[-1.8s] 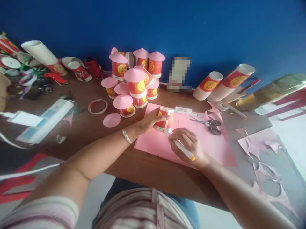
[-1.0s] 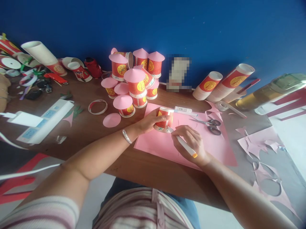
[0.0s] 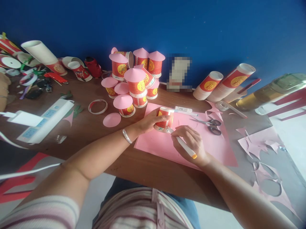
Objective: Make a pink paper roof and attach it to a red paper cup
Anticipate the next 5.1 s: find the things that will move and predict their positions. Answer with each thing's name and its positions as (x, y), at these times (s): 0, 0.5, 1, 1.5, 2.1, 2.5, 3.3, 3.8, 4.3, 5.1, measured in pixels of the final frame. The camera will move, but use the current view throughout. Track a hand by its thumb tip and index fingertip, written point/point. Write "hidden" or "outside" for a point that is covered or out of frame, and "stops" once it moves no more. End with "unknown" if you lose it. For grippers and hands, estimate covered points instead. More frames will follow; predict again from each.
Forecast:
white craft knife with orange end: (184, 144) (184, 147) (183, 148) (183, 147) (183, 144) (183, 145) (183, 147) (182, 148) (181, 148) (181, 151)

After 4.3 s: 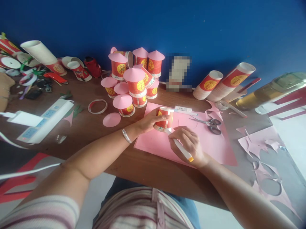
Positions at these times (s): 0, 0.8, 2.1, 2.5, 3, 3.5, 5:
left hand: (171, 116)/(170, 119) (171, 116)/(170, 116) (171, 116)/(170, 116) (172, 118)/(170, 115) (172, 118)/(170, 114) (168, 112)/(171, 112) (171, 116)/(171, 115)

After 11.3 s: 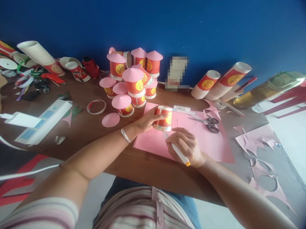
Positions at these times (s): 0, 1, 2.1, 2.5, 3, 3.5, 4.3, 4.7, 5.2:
white craft knife with orange end: (178, 151) (182, 146) (183, 144) (183, 143) (183, 143) (182, 145) (181, 149) stops
right hand: (170, 141)/(167, 145) (172, 138)/(170, 140) (174, 135)/(172, 139) (174, 134)/(171, 138) (175, 134)/(173, 137) (174, 135)/(172, 139) (173, 139)/(170, 143) stops

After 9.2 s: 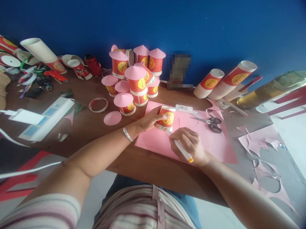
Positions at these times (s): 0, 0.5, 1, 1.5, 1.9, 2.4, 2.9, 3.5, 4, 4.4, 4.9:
white craft knife with orange end: (181, 148) (183, 150) (181, 151) (178, 152) (186, 146) (185, 145) (186, 143) (185, 143) (186, 143) (186, 144) (185, 149)
right hand: (173, 138)/(170, 142) (174, 139)/(171, 144) (173, 141)/(169, 145) (169, 143)/(166, 147) (176, 137)/(173, 139) (174, 136)/(173, 140) (177, 135)/(175, 139) (176, 134)/(173, 136) (178, 133)/(174, 136) (177, 134)/(174, 138) (176, 138)/(173, 144)

